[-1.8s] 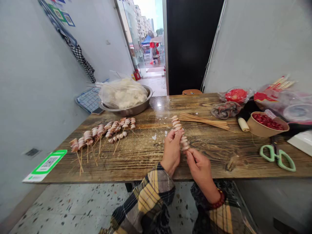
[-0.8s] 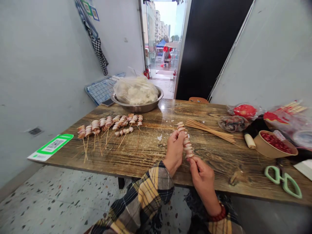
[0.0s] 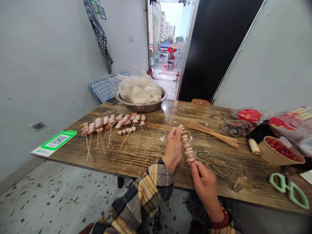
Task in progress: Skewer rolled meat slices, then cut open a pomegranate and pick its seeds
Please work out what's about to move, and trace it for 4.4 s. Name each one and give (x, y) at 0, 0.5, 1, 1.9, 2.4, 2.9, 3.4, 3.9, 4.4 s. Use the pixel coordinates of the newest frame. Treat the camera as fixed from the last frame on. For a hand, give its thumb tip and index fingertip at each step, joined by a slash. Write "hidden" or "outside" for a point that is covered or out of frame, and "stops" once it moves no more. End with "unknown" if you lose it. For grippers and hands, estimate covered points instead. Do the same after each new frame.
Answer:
skewer of rolled meat slices: (187, 145) (186, 145) (185, 146) hidden hidden (195, 131) (194, 141) (184, 145) (182, 146)
left hand: (184, 126)/(183, 132) (180, 126)/(183, 131) (181, 125)/(180, 130) (240, 165)/(241, 156) unknown

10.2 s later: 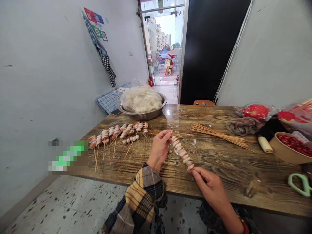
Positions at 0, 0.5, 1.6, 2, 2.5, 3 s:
left hand: (172, 133)/(172, 132) (173, 134)/(173, 133) (175, 135)/(175, 135) (174, 132)/(180, 133) (173, 136)/(177, 136) (176, 135)/(180, 139)

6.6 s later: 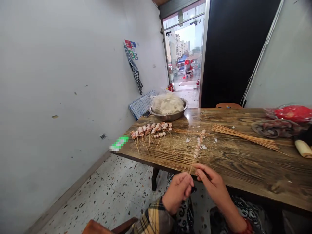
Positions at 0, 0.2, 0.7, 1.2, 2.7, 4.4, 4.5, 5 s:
skewer of rolled meat slices: (198, 146) (179, 130) (159, 129) (153, 130) hidden hidden hidden hidden
bundle of bamboo skewers: (244, 136) (244, 136) (244, 136) (244, 136) (244, 136) hidden (276, 132) (276, 138)
left hand: (191, 175)/(192, 185) (172, 151)/(172, 158) (167, 139)/(166, 140) (153, 136)/(155, 137) (248, 203)/(250, 169) (195, 139)/(195, 138) stops
right hand: (198, 170)/(194, 168) (204, 172)/(198, 170) (203, 174)/(198, 173) (212, 184)/(208, 181) (243, 178)/(217, 158) unknown

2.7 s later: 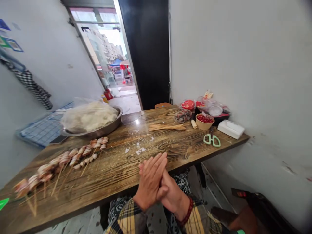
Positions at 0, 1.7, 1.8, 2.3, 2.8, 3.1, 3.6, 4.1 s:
bundle of bamboo skewers: (167, 127) hidden (179, 124) (180, 128) (135, 170) (99, 185) (105, 173) (98, 183)
gray cleaning cloth: (183, 116) (183, 116) (183, 116) (183, 116) (183, 116) (183, 116) (181, 117) (157, 124)
left hand: (168, 190)/(166, 160) (130, 152)/(132, 150) (130, 151)/(133, 150) (132, 150)/(134, 149) (142, 168)/(142, 157) (115, 170)/(115, 171) (104, 174)/(108, 173) (103, 176)/(108, 176)

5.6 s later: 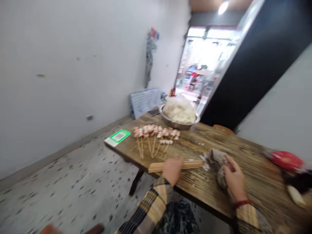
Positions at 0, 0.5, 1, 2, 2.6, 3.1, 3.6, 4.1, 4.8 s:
bundle of bamboo skewers: (175, 166) (174, 161) (175, 159) hidden hidden (178, 168) (178, 166) (177, 163) (248, 155)
gray cleaning cloth: (219, 165) (229, 195) (217, 151) (245, 148) (224, 131) (205, 133) (240, 148) (234, 172) (276, 201)
left hand: (180, 166)/(182, 165) (177, 160)/(180, 160) (177, 159)/(179, 155) unknown
right hand: (225, 162)/(228, 157) (230, 218)/(218, 196) (209, 157)/(204, 152) (243, 145)/(239, 140) (221, 129)/(223, 125) (198, 133)/(196, 127) (241, 147)/(238, 137) (234, 169)/(229, 159) (271, 198)/(263, 184)

